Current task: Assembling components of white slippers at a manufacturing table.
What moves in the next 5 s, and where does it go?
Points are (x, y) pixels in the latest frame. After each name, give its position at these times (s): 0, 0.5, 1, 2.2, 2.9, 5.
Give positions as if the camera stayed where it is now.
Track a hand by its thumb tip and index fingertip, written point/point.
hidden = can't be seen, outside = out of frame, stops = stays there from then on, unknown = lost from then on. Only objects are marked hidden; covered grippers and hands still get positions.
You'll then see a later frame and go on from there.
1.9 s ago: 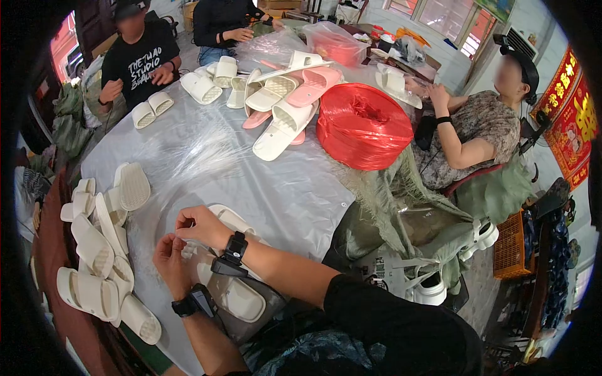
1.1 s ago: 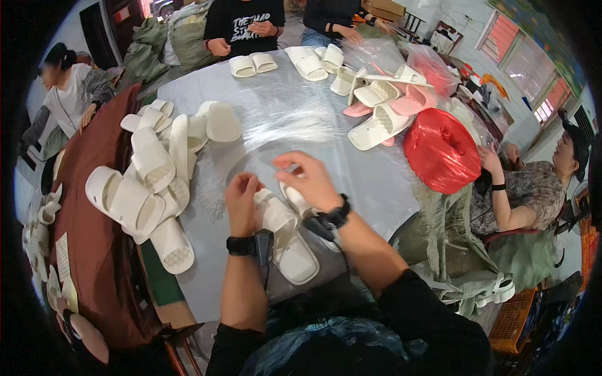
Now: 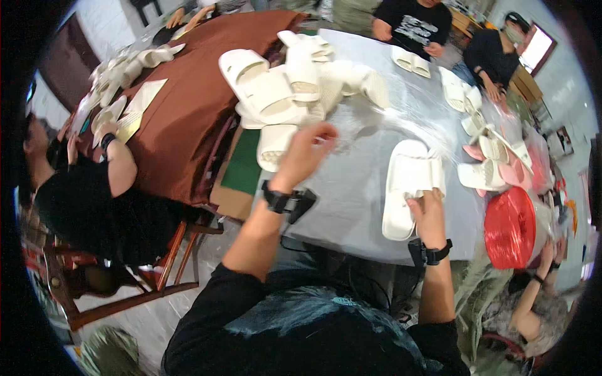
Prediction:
white slide slipper: (401, 188) (530, 209) stops
white slide slipper: (432, 180) (537, 231) (532, 244) stops
white slide slipper: (243, 71) (235, 69) (231, 68) (237, 41) (358, 126) (355, 199)
white slide slipper: (273, 97) (273, 97) (273, 97) (254, 73) (389, 187) (400, 204)
left hand: (333, 141)/(333, 134) (219, 70)/(213, 55) (222, 71)/(213, 59) (220, 49)/(216, 41) (355, 143)/(334, 122) (390, 143)/(392, 131)
right hand: (412, 202)/(420, 194) (526, 212)/(528, 215) (516, 227)/(524, 223) (560, 219)/(572, 207) (416, 225)/(416, 214) (415, 131)/(416, 127)

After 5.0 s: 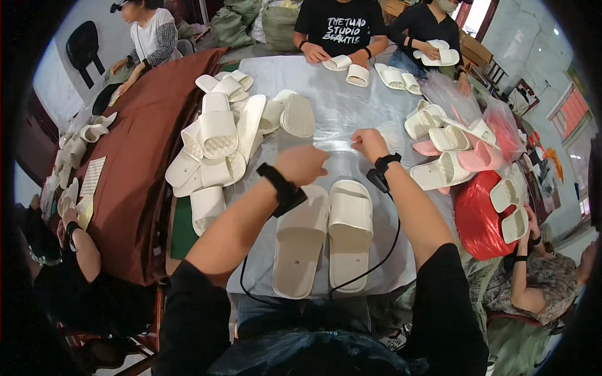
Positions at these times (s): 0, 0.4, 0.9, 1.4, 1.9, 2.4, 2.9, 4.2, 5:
thin clear plastic tie: hidden hidden (376, 127) (360, 133) (381, 95) (495, 68) hidden (330, 314) hidden
left hand: (323, 173)/(324, 158) (322, 154)/(336, 147) (334, 141)/(340, 134) (344, 133)/(346, 121) (322, 152)/(338, 146) (327, 150)/(342, 134) (356, 210)/(372, 203) (310, 273)/(323, 287) (304, 180)/(294, 169)
right hand: (356, 145)/(356, 140) (372, 125)/(372, 124) (380, 127)/(380, 125) (362, 133)/(363, 133) (380, 96)/(384, 99) (520, 104)/(516, 103) (500, 159)/(497, 160) (350, 327)/(345, 326) (346, 278)/(350, 279)

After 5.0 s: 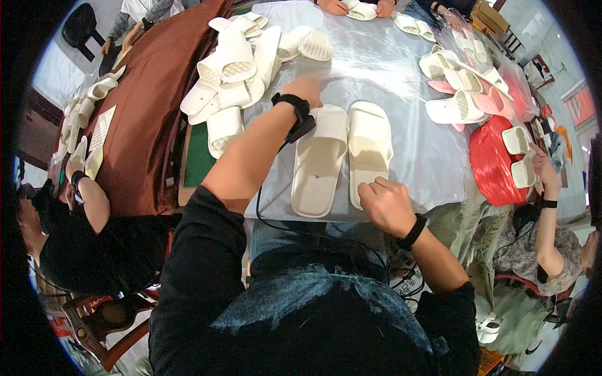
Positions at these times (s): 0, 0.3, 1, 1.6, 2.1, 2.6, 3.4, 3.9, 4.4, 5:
left hand: (321, 104)/(311, 94) (307, 102)/(301, 99) (342, 108)/(330, 104) (364, 111)/(363, 113) (355, 117)/(352, 118) (354, 116)/(355, 118) (340, 102)/(339, 106) (348, 106)/(346, 109) (344, 102)/(343, 105) (335, 98)/(335, 101)
right hand: (367, 197)/(371, 198) (369, 196)/(373, 196) (374, 195)/(377, 195) (389, 190)/(385, 185) (381, 195)/(381, 192) (379, 216)/(380, 212) (362, 176)/(367, 155) (360, 175)/(365, 151) (366, 158)/(372, 155) (342, 106)/(342, 110)

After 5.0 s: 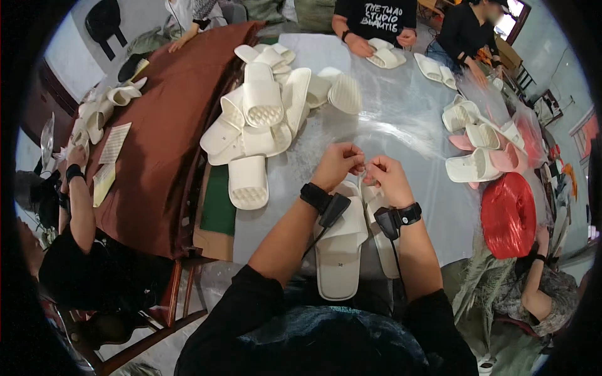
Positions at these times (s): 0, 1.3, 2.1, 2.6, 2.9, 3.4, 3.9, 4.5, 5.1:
thin clear plastic tie: (364, 169) (355, 164) (360, 165) (360, 163) (352, 161) stops
left hand: (363, 158)/(363, 161) (347, 159)/(348, 160) (353, 162)/(356, 163) (356, 164)/(358, 165) (347, 162)/(346, 159) stops
right hand: (370, 167)/(369, 171) (361, 167)/(364, 166) (363, 167)/(365, 165) (363, 166)/(364, 165) (357, 163)/(359, 163) (359, 162)/(360, 163) (357, 164)/(358, 163) stops

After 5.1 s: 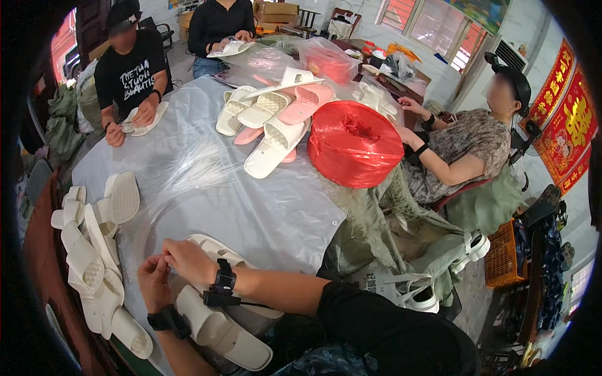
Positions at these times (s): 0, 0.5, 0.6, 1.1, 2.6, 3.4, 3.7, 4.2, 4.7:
white slide slipper: (220, 331) (220, 331) (220, 331) (220, 331) (220, 331) (220, 331) (218, 327) (223, 319) (328, 175)
white slide slipper: (229, 265) (229, 265) (229, 265) (229, 265) (229, 265) (229, 265) (235, 269) (232, 264) (345, 123)
left hand: (161, 258)/(162, 257) (159, 258)/(160, 256) (161, 257)/(162, 256) (161, 258)/(163, 257) (159, 255)/(162, 254) (150, 256)/(151, 258) (147, 255)/(148, 256) (154, 279)/(152, 276) (193, 324)/(191, 322)
right hand: (167, 255)/(170, 252) (168, 256)/(169, 251) (170, 255)/(170, 250) (167, 256)/(170, 253) (169, 256)/(171, 252) (191, 276)/(191, 269) (252, 328)/(240, 317) (228, 314)/(227, 299) (345, 145)/(349, 129)

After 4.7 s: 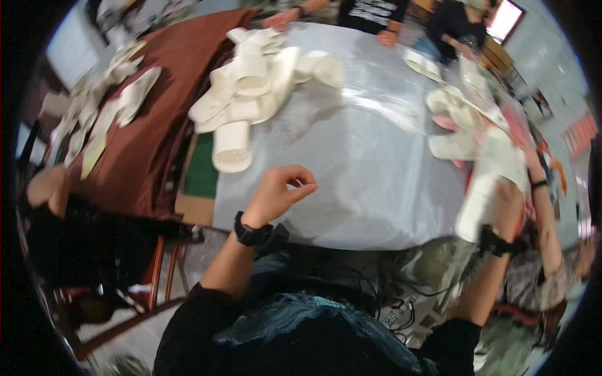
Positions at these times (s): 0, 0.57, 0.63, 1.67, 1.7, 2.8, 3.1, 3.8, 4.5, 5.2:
white slide slipper: (480, 193) (510, 193) stops
white slide slipper: (508, 174) (521, 179) (522, 180) (525, 218) stops
white slipper with textured insole: (250, 69) (250, 69) (250, 69) (268, 68) (264, 66) (390, 189) (399, 189) (349, 164) (365, 173) (329, 184)
white slipper with textured insole: (224, 81) (224, 81) (224, 81) (250, 79) (247, 73) (339, 127) (382, 158) (416, 120) (439, 152) (372, 188)
left hand: (313, 187)/(311, 184) (241, 178)/(239, 176) (236, 176)/(235, 175) (233, 73)/(236, 63) (239, 73)/(242, 61) (367, 159)/(382, 169) (381, 180)/(384, 164) (336, 179)/(317, 142) (353, 173)/(337, 132) (314, 185)/(316, 153)
right hand: (499, 187)/(507, 180) (521, 195)/(523, 187) (522, 193)/(524, 187) (466, 231)/(471, 222) (467, 233)/(472, 225) (400, 201)/(422, 177) (398, 183)/(408, 168) (420, 141)/(464, 114) (458, 161)/(491, 134) (387, 173)/(392, 152)

